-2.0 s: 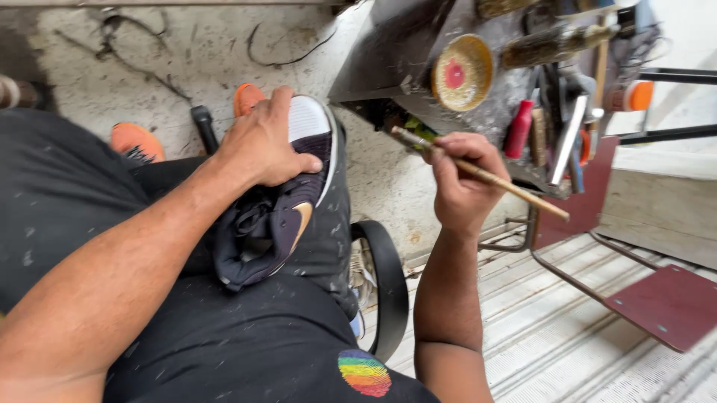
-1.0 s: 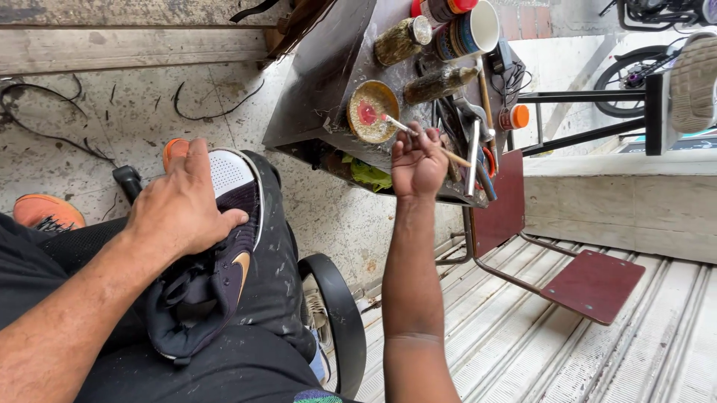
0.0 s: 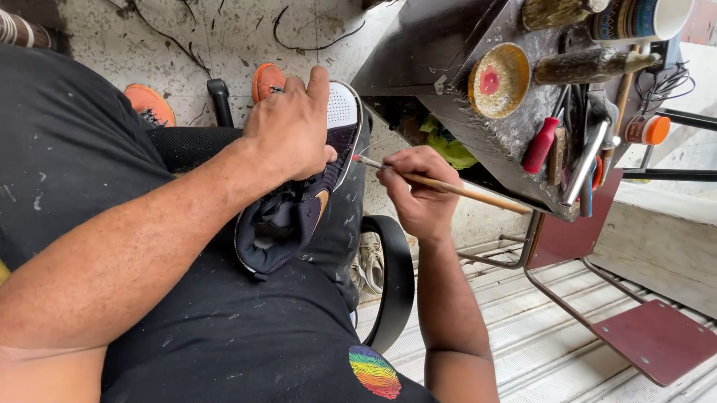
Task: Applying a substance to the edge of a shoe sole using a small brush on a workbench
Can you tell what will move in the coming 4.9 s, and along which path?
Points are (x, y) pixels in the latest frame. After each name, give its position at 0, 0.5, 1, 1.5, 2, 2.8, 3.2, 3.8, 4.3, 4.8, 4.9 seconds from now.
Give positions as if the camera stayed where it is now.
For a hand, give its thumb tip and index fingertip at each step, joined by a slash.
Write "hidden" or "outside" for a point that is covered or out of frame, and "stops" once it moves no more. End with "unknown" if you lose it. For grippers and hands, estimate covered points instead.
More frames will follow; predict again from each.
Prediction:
black and white sneaker: (303, 185) (301, 185) (303, 187) (304, 188) (305, 187) (295, 184) (298, 169) (321, 148) stops
small wooden-handled brush: (441, 185) (413, 190) (418, 189) (401, 204) (421, 186) (566, 115) (572, 123) (560, 206) (425, 168) (430, 176) (431, 172)
left hand: (338, 160)/(319, 66) (337, 158)/(318, 66) (339, 161)/(322, 69) (338, 162)/(322, 70) (339, 161)/(322, 72) (326, 180)/(307, 81) (332, 162)/(296, 56) (315, 127)/(344, 44) (323, 134)/(346, 43) stops
right hand: (382, 166)/(393, 173) (368, 161)/(372, 172) (368, 178)/(366, 185) (365, 165)/(363, 175) (363, 178)/(373, 184) (530, 99)/(531, 97) (536, 110)/(551, 107) (544, 214)/(553, 198) (373, 158)/(379, 160) (382, 155)/(388, 161) (386, 153)/(391, 159)

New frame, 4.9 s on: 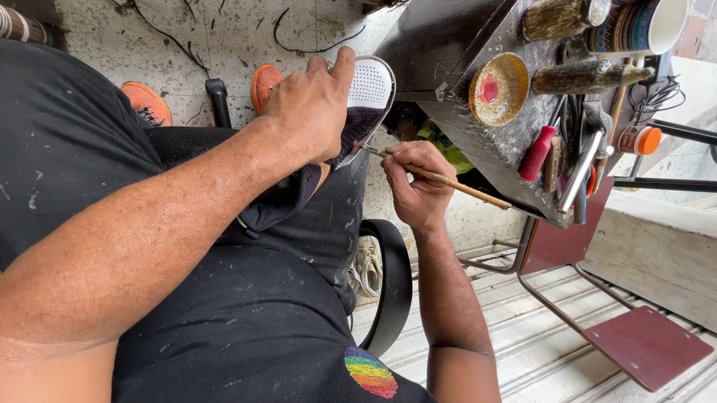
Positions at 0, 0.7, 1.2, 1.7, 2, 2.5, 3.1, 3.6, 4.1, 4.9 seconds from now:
black and white sneaker: (323, 150) (327, 150) (323, 149) (318, 148) (318, 147) (318, 147) (318, 148) (325, 149) (323, 149) (303, 161)
small wooden-handled brush: (432, 176) (418, 176) (420, 187) (415, 181) (433, 174) (434, 167) (434, 159) (410, 158) (422, 167) (376, 165)
left hand: (322, 134)/(347, 48) (331, 134)/(350, 51) (325, 134)/(348, 49) (323, 131)/(343, 47) (322, 135)/(340, 52) (322, 133)/(340, 47) (325, 135)/(341, 46) (328, 133)/(347, 51) (322, 134)/(341, 49) (336, 123)/(325, 72)
right hand: (388, 156)/(394, 162) (375, 156)/(378, 162) (378, 161)/(376, 169) (387, 148)/(382, 157) (392, 148)/(394, 155) (384, 156)/(392, 159) (382, 153)/(388, 157) (367, 154)/(368, 155) (382, 149)/(380, 157) (359, 173)/(355, 186)

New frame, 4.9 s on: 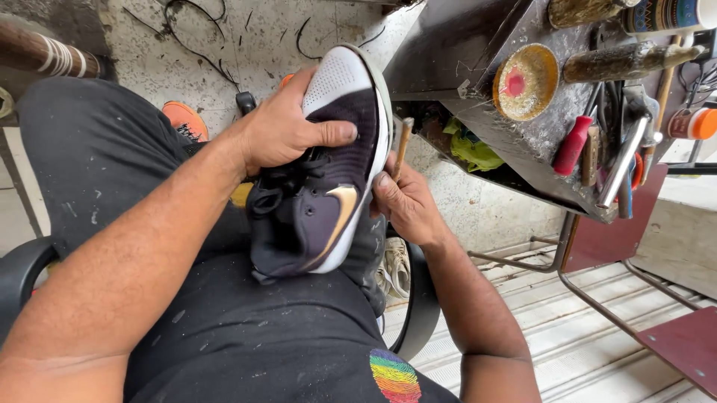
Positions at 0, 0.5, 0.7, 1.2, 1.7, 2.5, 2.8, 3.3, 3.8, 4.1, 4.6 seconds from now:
black and white sneaker: (325, 168) (327, 183) (328, 181) (332, 187) (332, 190) (333, 189) (330, 185) (330, 184) (343, 192) (343, 193) (334, 185)
small wooden-handled brush: (397, 168) (390, 177) (389, 176) (388, 173) (390, 172) (391, 168) (392, 181) (398, 191) (389, 201) (430, 157) (383, 177)
left hand: (354, 130)/(342, 81) (350, 185)/(319, 96) (352, 185)/(310, 98) (355, 172)/(323, 110) (368, 173)/(321, 112) (365, 192)/(319, 107) (357, 194)/(304, 101) (354, 192)/(308, 100) (365, 204)/(313, 103) (361, 203)/(316, 105) (364, 189)/(312, 101)
right hand: (379, 177)/(377, 190) (370, 183)/(360, 184) (366, 184)/(362, 187) (373, 175)/(365, 188) (379, 174)/(372, 188) (378, 172)/(368, 190) (370, 191)/(357, 181) (357, 198)/(364, 157) (389, 203)/(380, 197) (423, 158)/(387, 164) (375, 174)/(354, 170)

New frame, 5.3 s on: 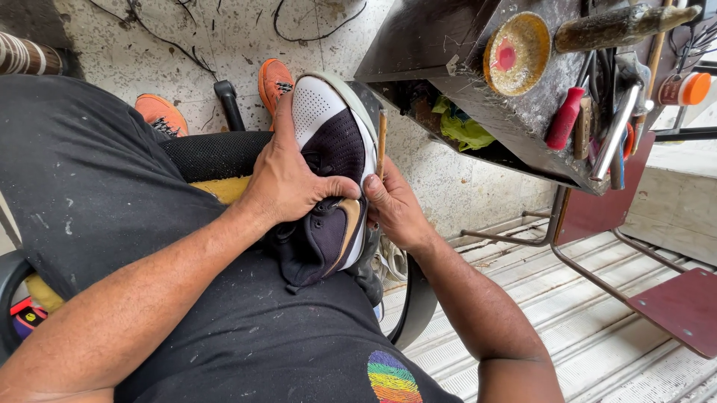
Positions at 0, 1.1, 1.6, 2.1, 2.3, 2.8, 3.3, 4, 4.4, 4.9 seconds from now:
black and white sneaker: (327, 181) (338, 194) (339, 195) (344, 195) (345, 194) (338, 183) (339, 179) (334, 181) (339, 183) (338, 185)
small wooden-handled brush: (380, 166) (398, 172) (398, 165) (406, 131) (407, 130) (421, 130) (415, 130) (417, 136) (426, 126) (419, 136)
left hand: (356, 189)/(287, 90) (369, 182)/(314, 92) (367, 158)/(328, 97) (373, 151)/(341, 108) (380, 152)/(343, 108) (386, 156)/(315, 63) (385, 154)/(329, 65) (379, 171)/(330, 69) (383, 170)/(328, 72) (385, 167)/(328, 75)
right hand: (372, 177)/(362, 179) (386, 168)/(371, 183) (394, 163)/(376, 183) (392, 135)/(384, 154) (389, 133)/(387, 154) (426, 126)/(374, 126) (401, 143)/(383, 126) (373, 156)/(372, 136) (392, 142)/(386, 126) (382, 144)/(386, 121)

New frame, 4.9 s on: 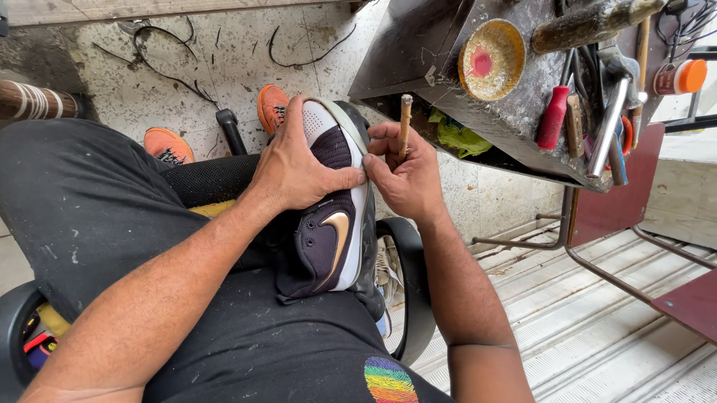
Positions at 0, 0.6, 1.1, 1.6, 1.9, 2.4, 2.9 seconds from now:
small wooden-handled brush: (403, 146) (485, 127) (577, 86) (578, 89) (561, 87) (647, 147) (460, 190)
right hand: (367, 156)/(370, 134) (468, 117)/(430, 129) (520, 71)/(527, 65) (531, 76)/(545, 72) (520, 76)/(534, 72) (684, 136)/(643, 125) (397, 165)/(406, 167)

